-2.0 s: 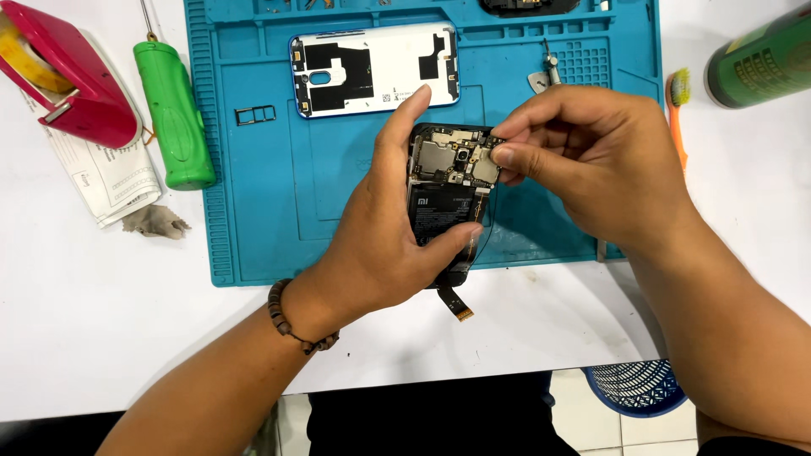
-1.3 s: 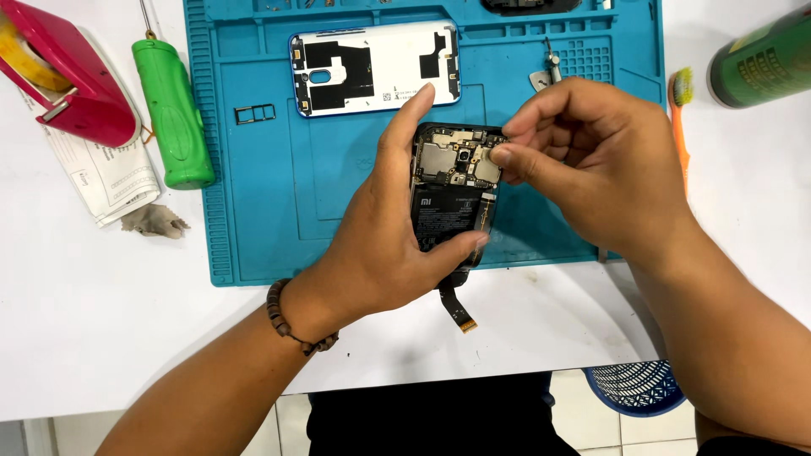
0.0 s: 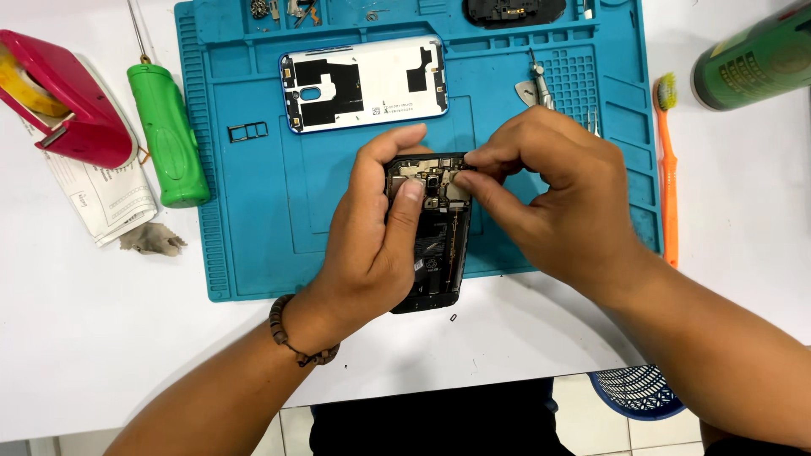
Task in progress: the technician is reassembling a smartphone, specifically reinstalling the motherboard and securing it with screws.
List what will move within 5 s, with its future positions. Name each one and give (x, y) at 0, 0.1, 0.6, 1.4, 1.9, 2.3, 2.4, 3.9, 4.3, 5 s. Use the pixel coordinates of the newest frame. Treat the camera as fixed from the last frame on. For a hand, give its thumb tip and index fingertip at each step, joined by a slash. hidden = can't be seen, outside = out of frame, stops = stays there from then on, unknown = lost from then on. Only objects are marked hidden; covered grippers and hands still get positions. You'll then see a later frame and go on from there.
opened black smartphone body: (430, 231) (428, 232) (422, 223) (384, 199) (373, 198) (374, 202) (375, 202) (387, 220) (391, 227) (400, 240)
phone motherboard with metal shields: (430, 184) (427, 185) (421, 180) (366, 134) (355, 125) (357, 129) (357, 129) (380, 147) (385, 153) (398, 166)
left hand: (414, 186)/(417, 134) (412, 184)/(416, 132) (400, 176)/(398, 121) (353, 141)/(342, 81) (337, 133)/(335, 83) (340, 133)/(341, 86) (338, 132)/(340, 86) (360, 148)/(366, 103) (368, 153)/(373, 108) (381, 162)/(389, 118)
right hand: (456, 173)/(474, 167) (456, 173)/(474, 170) (468, 177)/(463, 170) (458, 197)/(451, 178) (463, 383)/(490, 320) (459, 392)/(495, 327) (456, 390)/(490, 326) (448, 377)/(492, 311) (445, 360)/(489, 298) (449, 330)/(495, 279)

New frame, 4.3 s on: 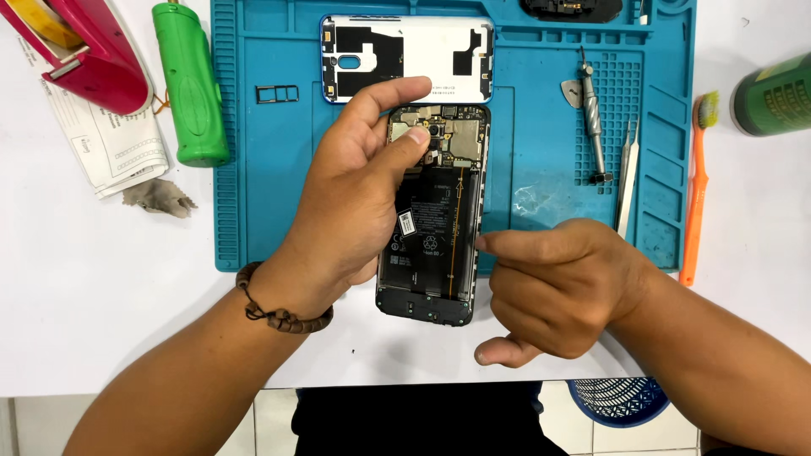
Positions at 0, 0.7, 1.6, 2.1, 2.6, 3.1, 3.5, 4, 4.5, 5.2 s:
opened black smartphone body: (432, 214) (441, 229) (445, 237) (458, 211) (473, 212) (477, 219) (481, 220) (474, 215) (472, 202) (503, 167)
phone motherboard with metal shields: (437, 137) (451, 152) (462, 163) (462, 152) (476, 169) (483, 181) (485, 182) (480, 172) (473, 164) (517, 114)
left hand: (421, 134)/(430, 87) (436, 146)/(448, 100) (446, 154)/(459, 110) (447, 147)/(444, 89) (462, 174)/(454, 110) (470, 190)/(467, 123) (472, 192)/(470, 125) (470, 179)/(464, 112) (454, 162)/(461, 103) (491, 192)/(465, 69)
right hand: (483, 357)/(526, 298) (492, 327)/(535, 279) (492, 320)/(540, 276) (534, 181)/(535, 128) (527, 203)/(518, 194) (513, 199)/(523, 202) (513, 198)/(533, 202) (516, 193)/(534, 195) (513, 182)/(513, 176) (549, 144)/(547, 140)

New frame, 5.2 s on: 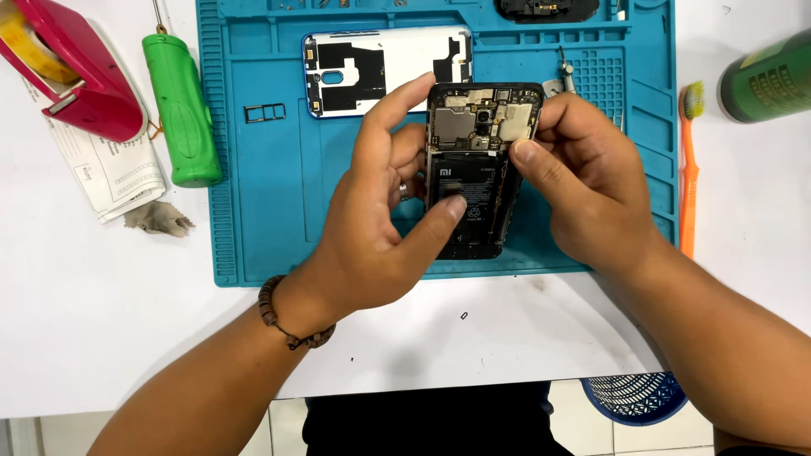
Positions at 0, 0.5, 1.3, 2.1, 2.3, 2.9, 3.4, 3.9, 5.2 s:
opened black smartphone body: (474, 172) (473, 176) (472, 189) (473, 190) (472, 187) (471, 186) (477, 189) (485, 197) (449, 157)
phone motherboard with metal shields: (483, 120) (478, 136) (477, 153) (477, 158) (476, 155) (471, 154) (477, 166) (489, 185) (399, 137)
left hand: (459, 198)/(426, 81) (442, 170)/(442, 99) (434, 170)/(449, 146) (440, 176)/(447, 166) (436, 176)/(447, 150) (461, 188)/(448, 146) (464, 196)/(449, 160) (472, 214)/(456, 183) (301, 75)/(273, 14)
right hand: (520, 148)/(519, 143) (516, 158)/(520, 155) (515, 181)/(520, 175) (511, 181)/(524, 173) (513, 177)/(518, 171) (513, 177)/(514, 166) (494, 190)/(515, 169) (501, 193)/(518, 184) (471, 213)/(479, 109)

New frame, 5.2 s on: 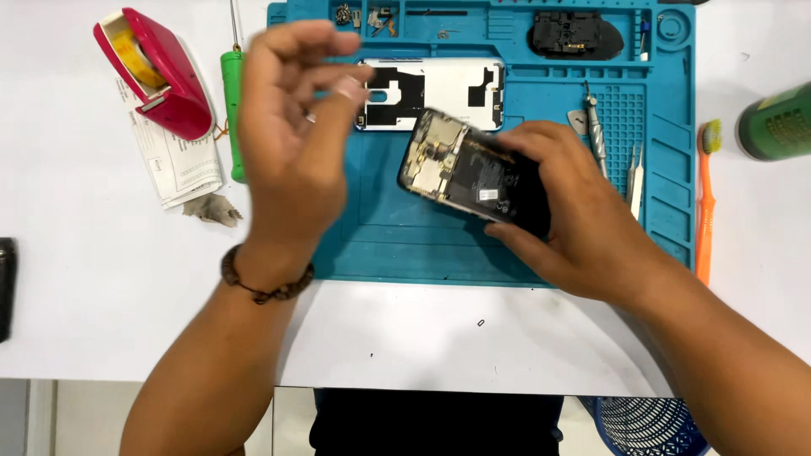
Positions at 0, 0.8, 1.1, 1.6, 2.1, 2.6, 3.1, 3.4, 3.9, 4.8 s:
opened black smartphone body: (476, 174) (463, 214) (454, 217) stops
phone motherboard with metal shields: (433, 153) (412, 218) (412, 218) (412, 218) (412, 218) (412, 218) hidden hidden hidden hidden
black plastic motherboard cover: (566, 34) (566, 34) (566, 34) (560, 36) (474, 145) (438, 189) (417, 211) stops
left hand: (360, 95)/(344, 46) (372, 118)/(368, 82) (371, 126)/(372, 80) (357, 124)/(359, 80) (390, 148)/(406, 112) (413, 207)/(429, 127) (387, 244)/(399, 179) (398, 243)/(396, 196) (401, 243)/(395, 191) (403, 245)/(398, 185)
right hand: (494, 225)/(507, 132) (487, 256)/(464, 195) (562, 110)/(569, 56) (559, 49)/outside (524, 123)/(525, 108) (464, 170)/(456, 154) (421, 198)/(415, 180) (417, 199)/(411, 187) (423, 230)/(413, 185) (431, 243)/(412, 180)

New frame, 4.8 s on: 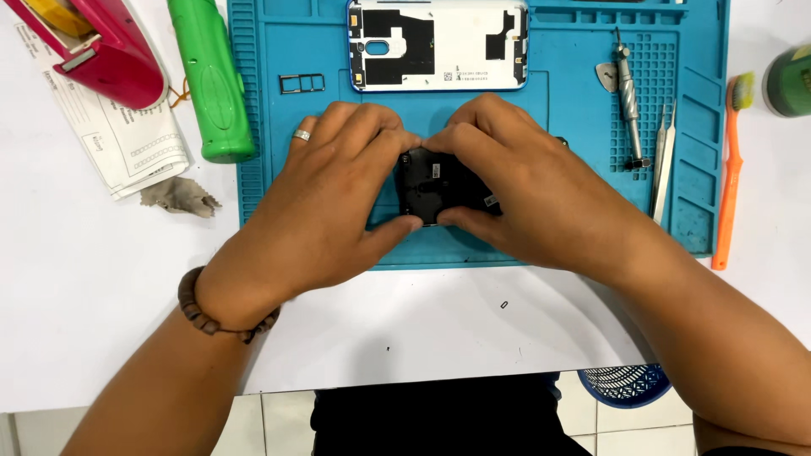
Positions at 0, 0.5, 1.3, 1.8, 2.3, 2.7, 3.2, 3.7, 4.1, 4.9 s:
left hand: (418, 225)/(412, 155) (419, 232)/(404, 160) (405, 261)/(406, 195) (419, 252)/(405, 170) (431, 224)/(428, 170) (428, 223)/(428, 180) (431, 226)/(431, 180) (429, 224)/(422, 187) (430, 225)/(434, 171) (443, 232)/(431, 170)
right hand: (450, 221)/(429, 149) (445, 220)/(430, 149) (444, 222)/(435, 152) (445, 218)/(431, 149) (445, 216)/(429, 149) (457, 220)/(460, 176) (461, 207)/(452, 176) (458, 201)/(453, 188) (454, 203)/(445, 161) (474, 173)/(457, 151)

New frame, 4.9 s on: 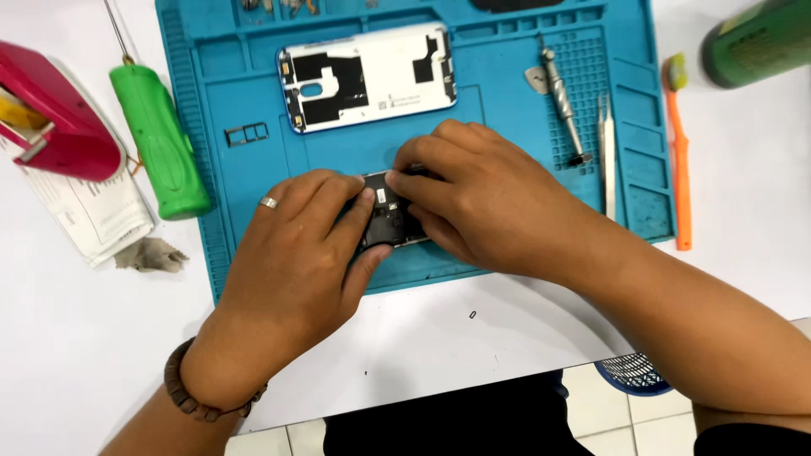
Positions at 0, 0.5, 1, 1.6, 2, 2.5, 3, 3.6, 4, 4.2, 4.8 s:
silver precision screwdriver: (561, 101) (555, 89) outside (617, 33) (602, 49) (622, 63) (558, 98) (520, 140) (438, 133) (406, 121) (390, 144)
left hand: (395, 253)/(372, 197) (382, 242)/(374, 188) (355, 183)/(350, 152) (431, 65)/(428, 69) (392, 51)/(416, 56) (421, 69)/(417, 35) (382, 153)/(366, 119) (387, 161)/(365, 138) (372, 178)/(373, 138) (368, 196)/(382, 142) (372, 192)/(376, 148)
right hand: (411, 194)/(392, 176) (567, 119)/(589, 80) outside (602, 21)/(621, 31) (581, 36)/(601, 43) (626, 25)/outside (514, 117)/(595, 52) (494, 155)/(578, 111) (414, 158)/(442, 109) (393, 152)/(397, 103) (397, 167)/(378, 126)

